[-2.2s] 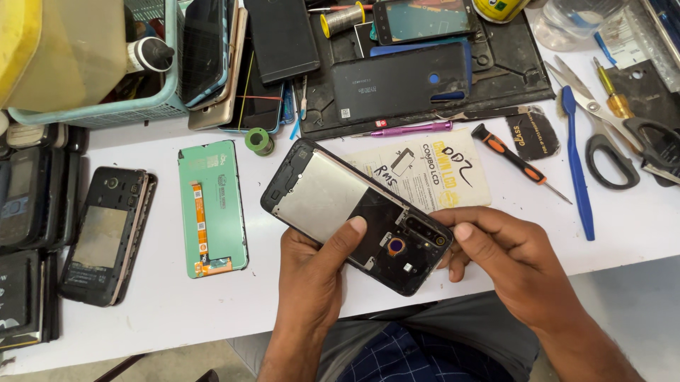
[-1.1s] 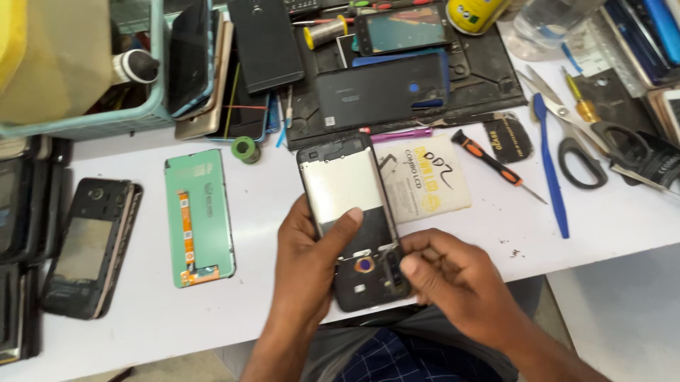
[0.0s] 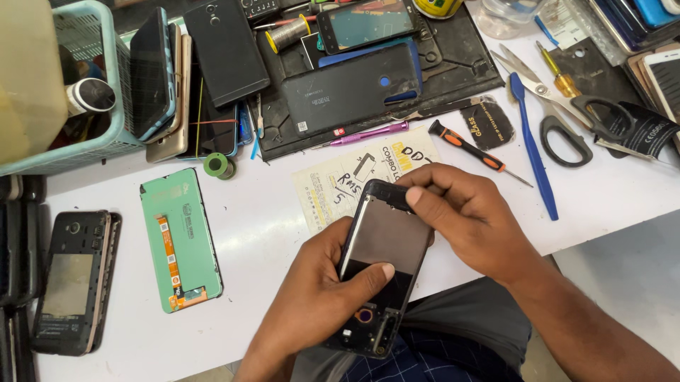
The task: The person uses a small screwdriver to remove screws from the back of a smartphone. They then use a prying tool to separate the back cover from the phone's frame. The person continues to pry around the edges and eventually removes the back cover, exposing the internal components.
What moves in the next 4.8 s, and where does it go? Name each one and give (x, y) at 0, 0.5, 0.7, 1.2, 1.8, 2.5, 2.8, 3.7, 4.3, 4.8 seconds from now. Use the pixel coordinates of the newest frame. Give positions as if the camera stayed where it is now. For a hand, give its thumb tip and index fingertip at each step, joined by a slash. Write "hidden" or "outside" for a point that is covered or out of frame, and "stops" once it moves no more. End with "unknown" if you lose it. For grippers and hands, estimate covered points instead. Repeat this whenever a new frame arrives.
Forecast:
black smartphone without back cover: (378, 267) (341, 203) (343, 195) (364, 180) (349, 187) (349, 186) (349, 186) (364, 186) (359, 182) (355, 184)
orange and black screwdriver: (476, 152) (476, 152) (476, 152) (475, 143) (464, 155) (457, 153) (457, 158) (470, 167) stops
left hand: (388, 271)/(387, 243) (353, 210)/(350, 176) (357, 200)/(359, 149) (369, 221)/(354, 153) (399, 207)/(391, 155) (400, 207)/(393, 156) (399, 206)/(393, 156) (393, 217)/(380, 147) (388, 215)/(372, 140) (350, 182)/(349, 155)
right hand: (415, 196)/(397, 193) (446, 189)/(438, 171) (458, 199)/(452, 181) (481, 161)/(486, 144) (442, 185)/(443, 167) (436, 182)/(441, 164) (439, 185)/(437, 167) (524, 148)/(535, 132) (482, 157)/(481, 139) (568, 66)/(569, 62)

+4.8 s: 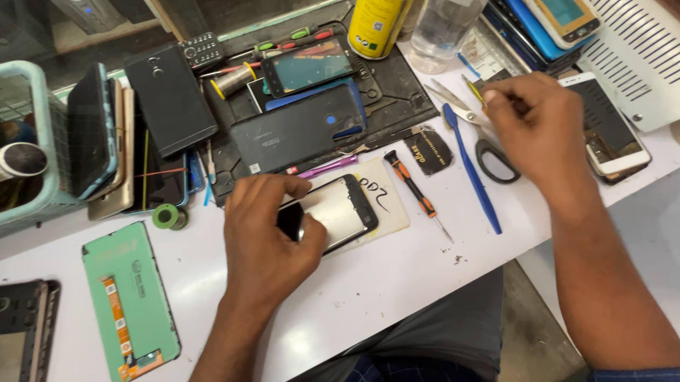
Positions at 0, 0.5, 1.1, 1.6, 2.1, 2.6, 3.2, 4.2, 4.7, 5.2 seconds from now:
purple precision screwdriver: (324, 168) (324, 168) (328, 169) (327, 158) (413, 180) (383, 175) (377, 177) (371, 185) (364, 177) (373, 177)
left hand: (306, 219)/(302, 193) (270, 217)/(276, 205) (305, 165)/(306, 165) (308, 158)/(298, 159) (387, 204)/(383, 181) (350, 223)/(342, 178) (352, 223)/(345, 182) (356, 212)/(363, 181) (378, 203)/(355, 196) (369, 216)/(376, 189)
right hand: (490, 95)/(490, 92) (497, 181)/(498, 176) (435, 217)/(433, 207) (441, 215)/(440, 208) (413, 174)/(402, 165) (379, 175)/(380, 167) (375, 178)/(377, 165) (376, 192)/(367, 175) (359, 193)/(362, 173) (386, 181)/(375, 153)

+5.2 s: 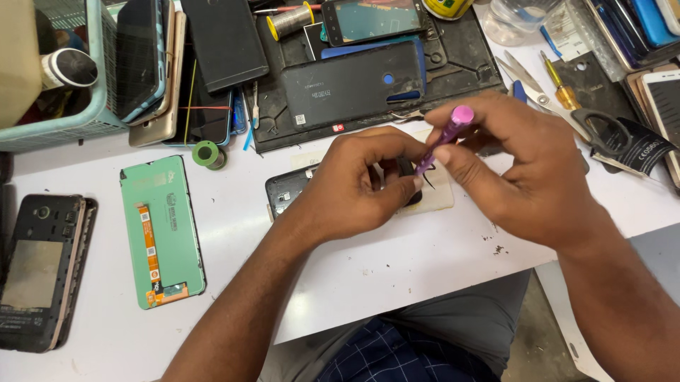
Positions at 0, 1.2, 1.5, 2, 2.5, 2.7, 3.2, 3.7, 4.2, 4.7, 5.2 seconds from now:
black smartphone without back cover: (344, 187) (342, 190) (341, 190) (344, 189) (344, 190) (347, 190) (341, 192) (345, 191) (342, 193) (353, 190) (358, 191)
purple precision screwdriver: (440, 143) (442, 182) (440, 180) (444, 129) (432, 115) (438, 123) (381, 180) (352, 191) (350, 208) (363, 154) (350, 136)
left hand: (415, 188)/(428, 161) (422, 204)/(423, 186) (417, 207)/(429, 181) (376, 173)/(375, 139) (375, 169)/(371, 143) (336, 126)/(338, 111) (279, 243)/(272, 158) (295, 250)/(284, 158) (296, 247)/(283, 157) (306, 251)/(279, 145) (299, 254)/(281, 169)
right hand: (445, 152)/(440, 120) (443, 200)/(436, 177) (443, 197)/(435, 176) (449, 128)/(444, 84) (435, 116)/(430, 70) (441, 128)/(440, 82) (382, 185)/(377, 139) (352, 201)/(340, 154) (358, 222)/(343, 198) (377, 157)/(361, 105) (363, 140)/(348, 92)

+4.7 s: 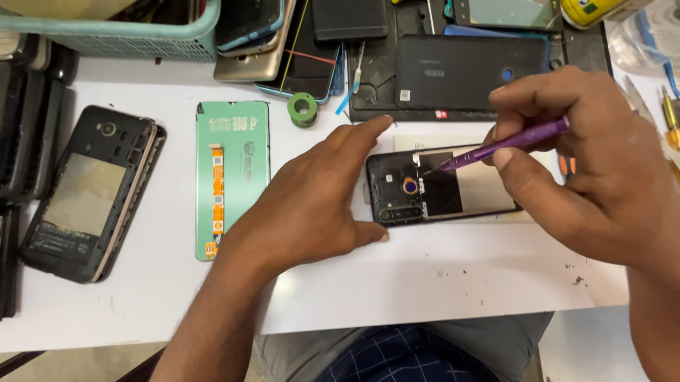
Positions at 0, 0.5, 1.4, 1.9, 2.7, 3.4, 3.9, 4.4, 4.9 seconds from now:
black smartphone without back cover: (446, 185) (446, 186) (443, 187) (440, 186) (444, 157) (437, 159) (439, 162) stops
purple precision screwdriver: (494, 149) (477, 121) (430, 132) (465, 125) stops
left hand: (383, 238)/(387, 117) (375, 239)/(373, 143) (387, 244)/(385, 139) (380, 232)/(386, 136) (400, 130)/(400, 128) (402, 132)/(409, 137) (403, 135)/(410, 139) stops
right hand: (505, 156)/(515, 94) (486, 133)/(498, 76) (445, 147)/(441, 133) (458, 231)/(448, 151) (449, 204)/(475, 136) (520, 127)/(504, 110) (482, 117)/(461, 95) (469, 106)/(456, 99) (464, 105)/(450, 101)

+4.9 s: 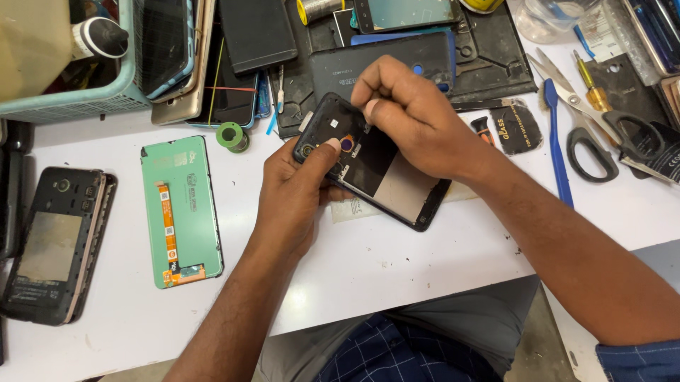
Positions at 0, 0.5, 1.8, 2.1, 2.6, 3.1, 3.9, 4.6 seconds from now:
black smartphone without back cover: (372, 162) (370, 162) (373, 157) (407, 148) (415, 163) (415, 169) (401, 173) (402, 158)
left hand: (332, 140)/(343, 148) (330, 140)/(344, 147) (328, 128)/(349, 135) (338, 132)/(356, 105) (378, 168)/(363, 97) (363, 159)/(347, 87) (358, 155)/(348, 101) (380, 151)/(380, 130)
right hand: (376, 106)/(364, 105) (414, 182)/(403, 150) (397, 223)/(414, 130) (423, 217)/(437, 129) (442, 180)/(437, 138) (444, 162)/(435, 145) (431, 172)/(422, 148) (437, 169)/(427, 135)

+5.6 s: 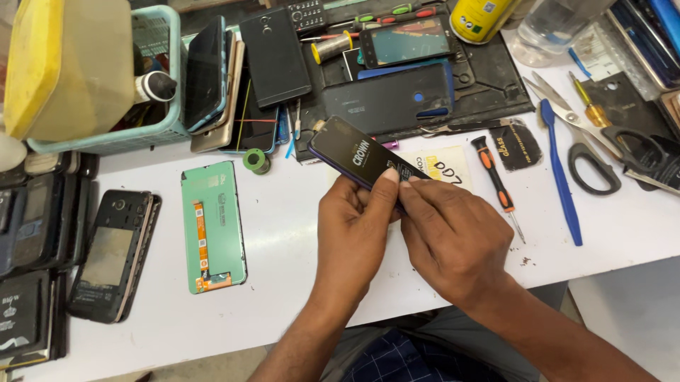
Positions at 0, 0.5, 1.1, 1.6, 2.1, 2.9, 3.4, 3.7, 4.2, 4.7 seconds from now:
black smartphone without back cover: (382, 170) (412, 197) (445, 211) (429, 162) (432, 141) (452, 138) (546, 162) (559, 167) (528, 174) (440, 188)
left hand: (391, 173)/(400, 180) (409, 200)/(420, 196) (401, 182)/(395, 117) (379, 120)/(378, 91) (503, 308)/(513, 280) (483, 278)/(478, 266) (499, 84)/(500, 74) (493, 92)/(499, 80) (487, 82)/(479, 77) (385, 133)/(397, 110)
right hand: (406, 210)/(403, 183) (435, 159)/(428, 152) (455, 159)/(417, 188) (438, 120)/(408, 152) (440, 109)/(422, 155) (473, 96)/(427, 129) (578, 108)/(527, 144) (592, 113)/(543, 153) (554, 119)/(507, 154) (453, 144)/(436, 166)

